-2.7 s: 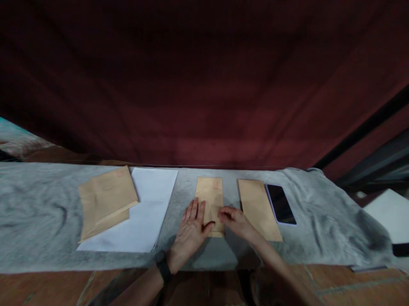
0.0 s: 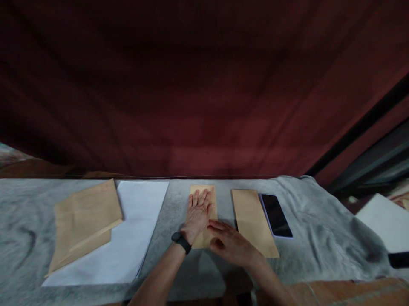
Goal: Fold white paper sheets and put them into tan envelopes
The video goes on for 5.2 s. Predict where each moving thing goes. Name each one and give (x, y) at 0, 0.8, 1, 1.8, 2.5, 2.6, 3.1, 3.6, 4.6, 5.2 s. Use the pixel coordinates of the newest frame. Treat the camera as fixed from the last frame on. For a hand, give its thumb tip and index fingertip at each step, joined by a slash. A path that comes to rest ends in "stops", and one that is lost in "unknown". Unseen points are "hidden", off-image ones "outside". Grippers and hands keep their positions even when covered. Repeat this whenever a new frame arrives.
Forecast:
left hand: (209, 206)/(210, 194) (215, 220)/(217, 207) (217, 234)/(219, 215) (217, 281)/(221, 248) (214, 267)/(218, 252) (213, 266)/(218, 252) (211, 270)/(214, 251) (206, 267)/(209, 246) (200, 269)/(207, 249) (213, 221)/(214, 206)
right hand: (215, 244)/(205, 230) (221, 221)/(215, 222) (223, 220)/(219, 220) (209, 227)/(206, 213) (206, 231)/(205, 215) (206, 230)/(204, 216) (211, 229)/(204, 217) (211, 230)/(205, 217) (210, 247)/(204, 232) (210, 266)/(205, 247)

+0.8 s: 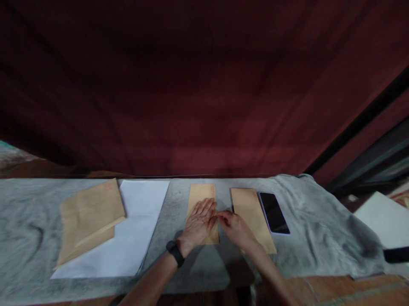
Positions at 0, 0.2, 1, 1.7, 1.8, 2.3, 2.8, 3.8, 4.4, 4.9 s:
left hand: (215, 218)/(217, 205) (216, 231)/(218, 213) (216, 275)/(220, 244) (213, 262)/(217, 248) (212, 261)/(217, 248) (210, 265)/(213, 247) (206, 262)/(209, 242) (199, 264)/(206, 245) (212, 218)/(213, 204) (210, 206)/(211, 194)
right hand: (220, 218)/(214, 220) (222, 217)/(218, 217) (208, 224)/(205, 210) (205, 228)/(204, 212) (206, 227)/(204, 213) (210, 226)/(204, 214) (210, 227)/(204, 214) (210, 243)/(204, 228) (209, 261)/(204, 243) (208, 262)/(203, 242)

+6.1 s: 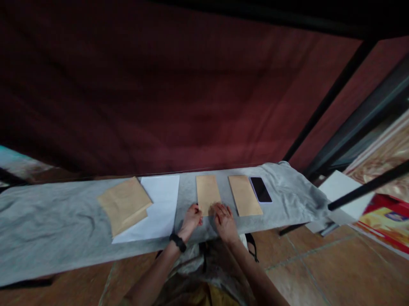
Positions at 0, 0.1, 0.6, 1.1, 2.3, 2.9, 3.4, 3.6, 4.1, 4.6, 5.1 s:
left hand: (202, 211)/(203, 211) (199, 213)/(201, 209) (217, 223)/(215, 209) (215, 217)/(216, 206) (212, 213)/(217, 203) (209, 210)/(212, 202) (205, 206)/(212, 212) (209, 221)/(214, 226) (215, 199)/(215, 190) (214, 198)/(214, 189) (207, 234)/(209, 217)
right hand: (218, 216)/(213, 207) (215, 215)/(212, 206) (218, 225)/(214, 212) (217, 226)/(213, 215) (217, 226)/(213, 213) (221, 207)/(216, 202) (210, 221)/(204, 211) (213, 231)/(205, 222) (209, 229)/(207, 215) (210, 229)/(206, 215) (216, 230)/(210, 217)

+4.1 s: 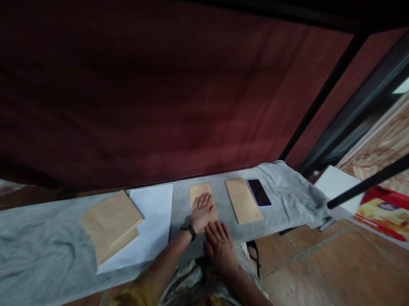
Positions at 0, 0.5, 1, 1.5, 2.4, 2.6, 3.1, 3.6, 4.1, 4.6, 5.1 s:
left hand: (213, 207)/(212, 197) (211, 207)/(211, 196) (206, 249)/(208, 230) (196, 241)/(207, 229) (200, 233)/(204, 224) (206, 221)/(208, 210) (212, 201)/(210, 191) (208, 228)/(210, 214) (205, 248)/(207, 230) (203, 237)/(201, 224) (200, 227)/(194, 210)
right hand: (208, 243)/(205, 228) (210, 243)/(204, 228) (216, 243)/(208, 229) (215, 245)/(209, 229) (210, 240)/(205, 225) (209, 245)/(205, 229) (209, 248)/(206, 230) (212, 247)/(206, 231) (214, 244)/(208, 231) (215, 243)/(208, 230) (213, 236)/(207, 223)

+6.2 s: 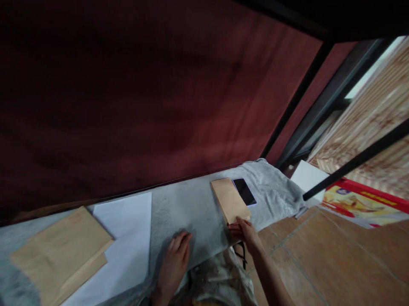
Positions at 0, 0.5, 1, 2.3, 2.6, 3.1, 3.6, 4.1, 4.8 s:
white paper sheet: (115, 251) (115, 251) (115, 251) (112, 250) (126, 249) (176, 234) (185, 221) stops
left hand: (186, 247)/(192, 238) (185, 247)/(192, 238) (185, 253)/(193, 244) (122, 263)/(122, 269) (156, 253)/(161, 249) (208, 244)/(208, 233) (183, 257)/(180, 236) (190, 255)/(188, 236) (193, 257)/(189, 236)

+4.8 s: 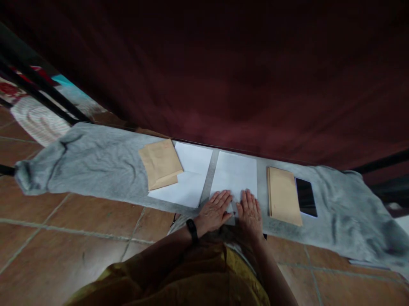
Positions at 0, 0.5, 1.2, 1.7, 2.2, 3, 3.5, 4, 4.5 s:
left hand: (231, 216)/(233, 199) (223, 206)/(224, 191) (223, 193)/(222, 179) (222, 192)/(221, 179) (223, 190)/(222, 177) (229, 165)/(228, 156) stops
right hand: (239, 208)/(239, 195) (242, 207)/(250, 195) (241, 197)/(251, 186) (232, 178)/(234, 169) (242, 174)/(247, 166) (242, 174)/(247, 166) (235, 166)/(236, 159) (240, 167)/(244, 159) (246, 172)/(253, 164)

